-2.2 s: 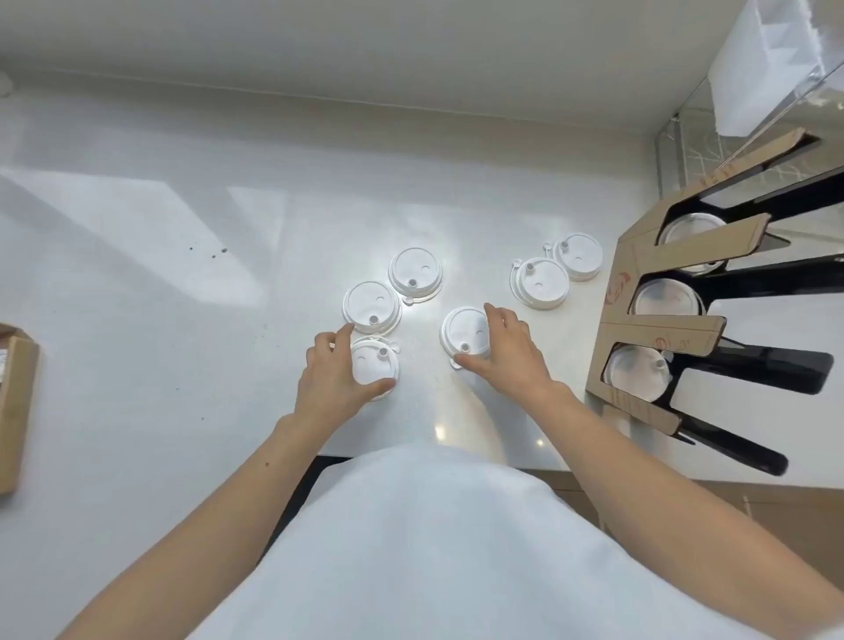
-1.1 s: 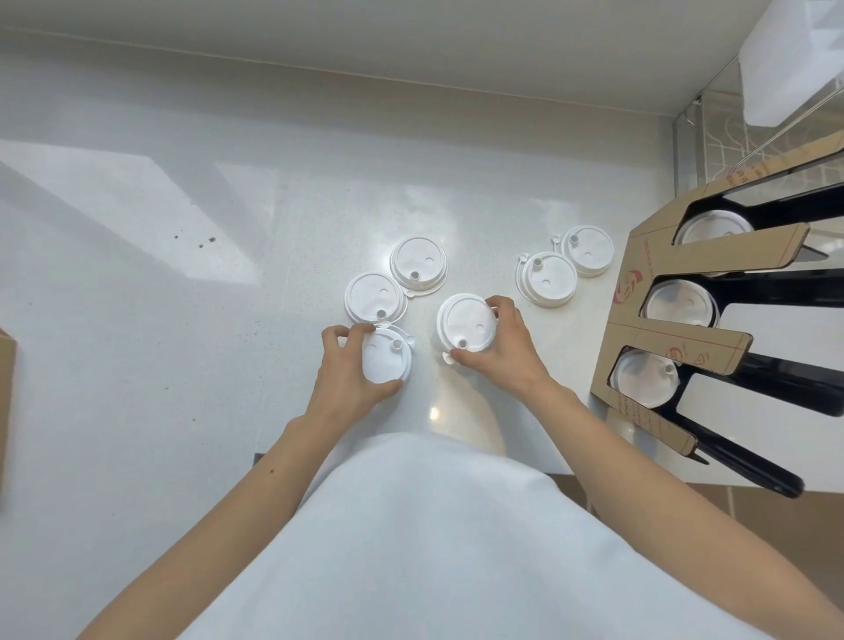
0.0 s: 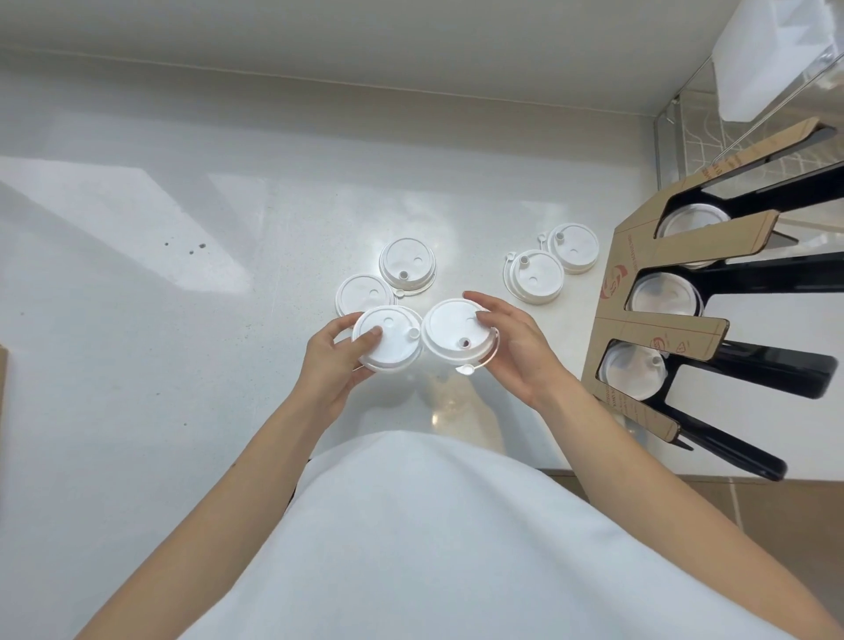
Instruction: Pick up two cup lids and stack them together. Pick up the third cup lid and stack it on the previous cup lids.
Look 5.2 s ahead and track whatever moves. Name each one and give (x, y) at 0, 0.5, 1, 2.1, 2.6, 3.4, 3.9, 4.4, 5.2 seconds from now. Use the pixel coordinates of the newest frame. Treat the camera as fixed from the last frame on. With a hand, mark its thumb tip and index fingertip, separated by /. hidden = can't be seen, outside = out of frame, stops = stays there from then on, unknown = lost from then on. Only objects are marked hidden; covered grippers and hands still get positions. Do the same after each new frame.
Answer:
white plastic cup lid: (388, 338) (400, 349) (408, 345) hidden hidden hidden hidden hidden hidden
white plastic cup lid: (458, 330) (440, 333) (436, 332) (434, 332) (436, 330) (440, 326) (458, 330) (477, 328) (423, 301)
left hand: (378, 331)/(369, 316) (389, 327)/(398, 314) (400, 323)/(408, 304) (421, 328)/(423, 303) (411, 328)/(416, 304) (408, 313)/(415, 301) (435, 336)/(430, 320) (454, 334)/(449, 320) (401, 311)/(394, 300)
right hand: (474, 320)/(462, 299) (460, 331)/(455, 307) (454, 330)/(447, 310) (458, 325)/(456, 302) (460, 325)/(459, 304) (460, 335)/(467, 303) (483, 327)/(492, 306) (505, 321)/(512, 304) (511, 273)/(557, 270)

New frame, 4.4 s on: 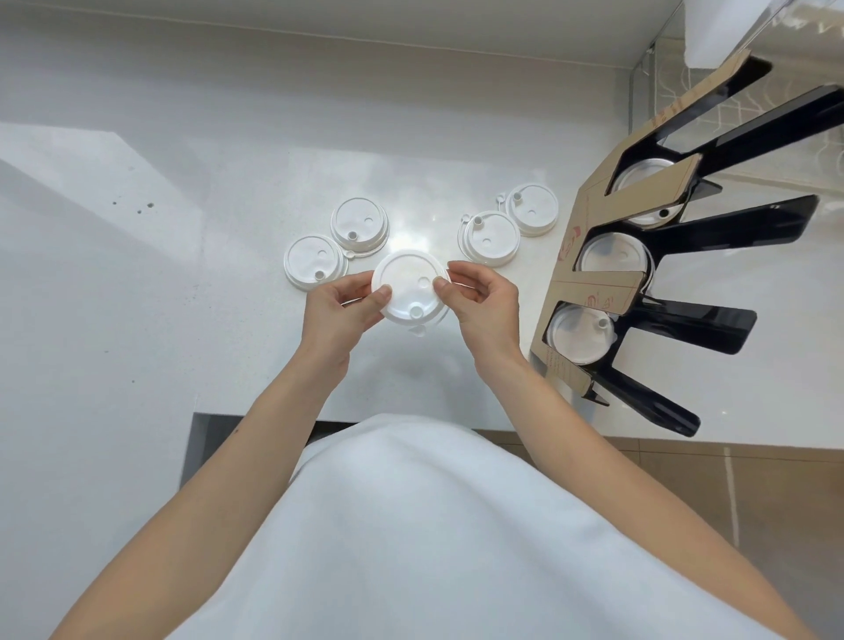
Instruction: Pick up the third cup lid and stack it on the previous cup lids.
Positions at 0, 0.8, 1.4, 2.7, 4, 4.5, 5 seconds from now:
white plastic cup lid: (410, 288) (361, 262) (353, 248) (346, 277) (349, 284) hidden hidden
white plastic cup lid: (491, 238) (491, 238) (483, 236) (381, 263) (384, 279) (375, 280) (373, 273)
left hand: (386, 293)/(384, 280) (336, 270)/(333, 260) (329, 255)/(329, 247) (335, 276)/(336, 258) (338, 264)/(343, 254) (344, 269)/(344, 257) (340, 279)/(342, 258)
right hand: (438, 280)/(449, 264) (461, 234)/(510, 232) (459, 244)/(505, 238) (382, 304)/(392, 238) (400, 278)/(399, 247) (395, 270)/(405, 253) (393, 268)/(404, 250)

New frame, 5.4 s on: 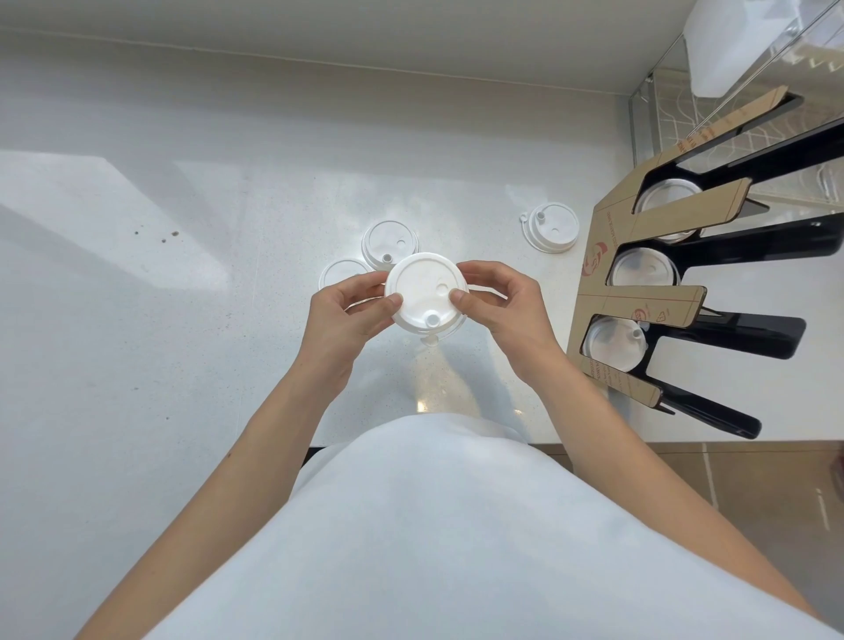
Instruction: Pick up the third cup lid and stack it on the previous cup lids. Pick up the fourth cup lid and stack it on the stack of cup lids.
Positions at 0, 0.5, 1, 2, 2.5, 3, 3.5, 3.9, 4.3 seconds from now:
white plastic cup lid: (426, 293) (424, 291) (406, 281) (393, 252) (390, 255) (389, 250) (390, 260) (393, 264) (394, 267)
white plastic cup lid: (553, 226) (553, 226) (553, 226) (543, 222) (515, 230) (468, 225) (431, 249) stops
left hand: (397, 304)/(393, 282) (394, 295)/(392, 282) (380, 278)/(376, 269) (365, 251)/(363, 248) (365, 258)/(360, 258) (360, 252)/(358, 247) (371, 254)/(369, 250) (379, 255)/(376, 251) (381, 259)/(380, 257)
right hand: (453, 296)/(457, 272) (447, 293)/(459, 268) (475, 250)/(483, 232) (528, 233)/(561, 218) (500, 240)/(540, 232) (456, 256)/(490, 213) (433, 293)/(445, 224) (441, 272)/(439, 227) (445, 264)/(450, 234)

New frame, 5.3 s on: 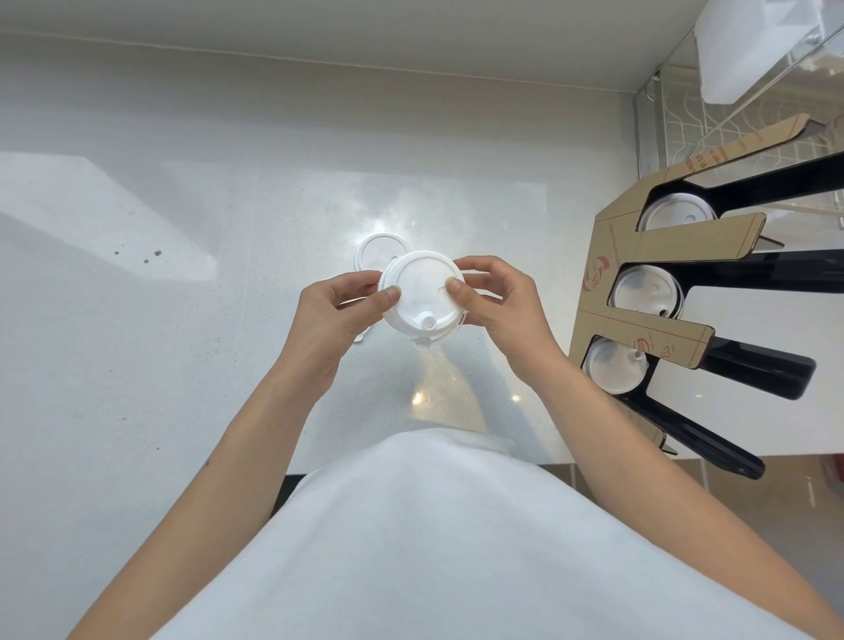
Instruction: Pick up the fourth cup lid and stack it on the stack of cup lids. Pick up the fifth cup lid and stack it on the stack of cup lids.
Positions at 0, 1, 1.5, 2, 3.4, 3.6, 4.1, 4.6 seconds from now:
white plastic cup lid: (422, 293) (407, 296) (347, 311) (280, 331) (284, 344) (300, 341) (334, 334) (360, 342)
white plastic cup lid: (345, 312) (345, 312) (345, 312) (345, 312) (351, 308) (348, 315) (373, 337) (405, 349)
left hand: (397, 291)/(385, 279) (379, 304)/(372, 288) (316, 322)/(309, 310) (247, 344)/(246, 333) (255, 356)/(251, 348) (271, 352)/(268, 343) (315, 344)/(308, 328) (347, 352)/(336, 334)
right hand: (450, 284)/(452, 269) (439, 289)/(442, 276) (394, 295)/(400, 273) (344, 326)/(361, 276) (354, 341)/(364, 271) (355, 350)/(367, 273) (374, 373)/(390, 291) (401, 384)/(417, 297)

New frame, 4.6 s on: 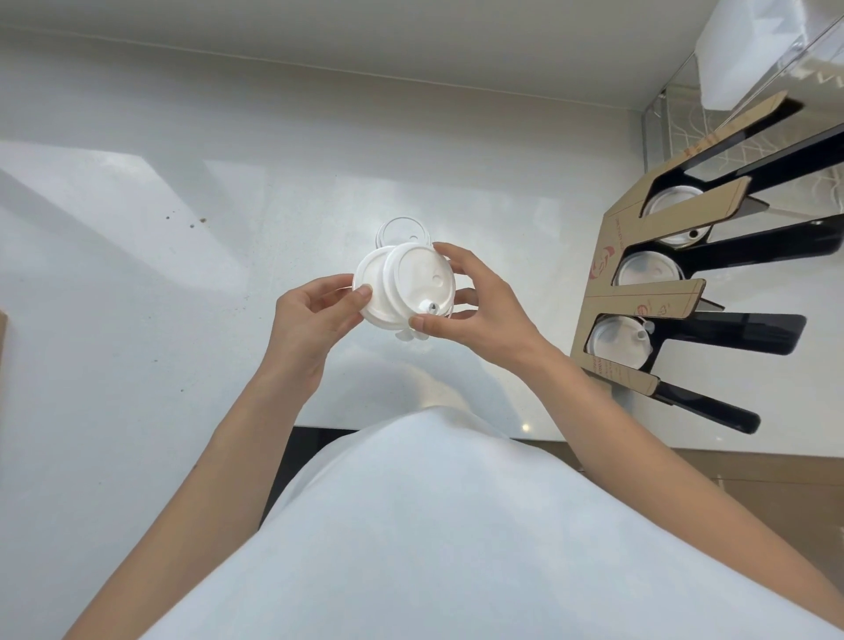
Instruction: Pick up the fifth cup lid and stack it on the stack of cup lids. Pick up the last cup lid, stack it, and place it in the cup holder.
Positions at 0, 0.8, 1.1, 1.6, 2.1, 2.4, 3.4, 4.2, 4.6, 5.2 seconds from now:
white plastic cup lid: (419, 281) (428, 296) (425, 301) (427, 304) (427, 302) (418, 300) (363, 273) (342, 264) (347, 265) (362, 270)
left hand: (366, 291)/(358, 282) (390, 296)/(383, 293) (388, 299)/(388, 297) (389, 306)/(389, 300) (392, 308)/(388, 299) (391, 308)/(384, 297) (336, 283)/(333, 279) (317, 273)/(314, 273) (324, 276)/(321, 272) (343, 274)/(339, 270)
right hand: (414, 320)/(433, 247) (427, 332)/(444, 257) (458, 299)/(453, 267) (462, 302)/(458, 281) (458, 298)/(463, 280) (453, 293)/(446, 286) (405, 257)/(427, 222) (400, 261)/(417, 228) (399, 255)/(424, 222) (424, 268)/(429, 229)

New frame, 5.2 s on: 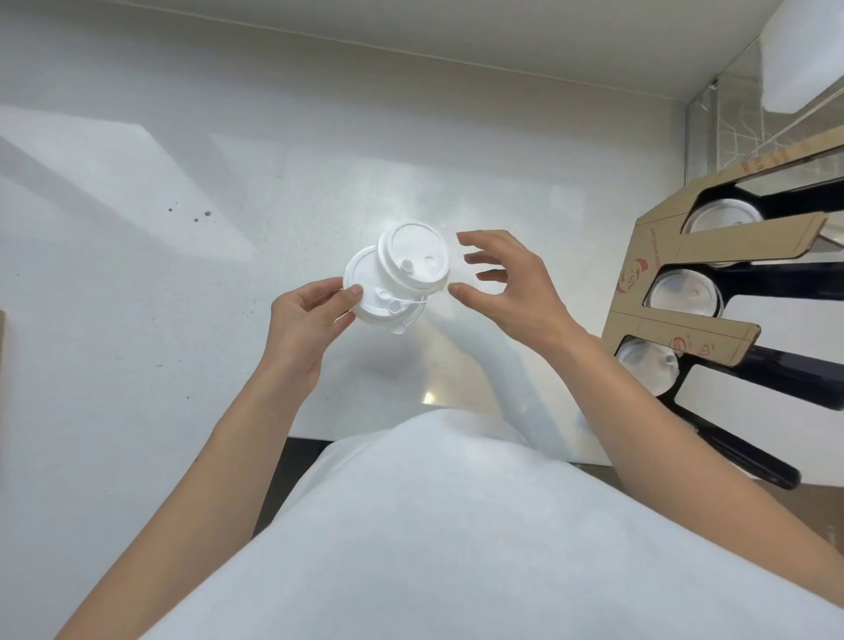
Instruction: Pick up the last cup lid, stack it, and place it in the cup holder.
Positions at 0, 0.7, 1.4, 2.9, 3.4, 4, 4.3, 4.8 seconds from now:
white plastic cup lid: (380, 286) (410, 290) hidden hidden hidden hidden hidden hidden
white plastic cup lid: (414, 257) (431, 253) (428, 280) (547, 274) (813, 372) (801, 423) (772, 422) (708, 396)
left hand: (359, 290)/(355, 283) (388, 289)/(376, 281) (390, 291)/(384, 283) (500, 266)/(495, 257) (745, 353)/(729, 331) (765, 419)/(725, 377) (736, 412)/(702, 371) (675, 386)/(661, 366)
right hand: (447, 289)/(454, 243) (448, 265)/(438, 256) (445, 293)/(447, 251) (585, 274)/(590, 248) outside (831, 439)/outside (803, 434)/(825, 421) (736, 408)/(743, 391)

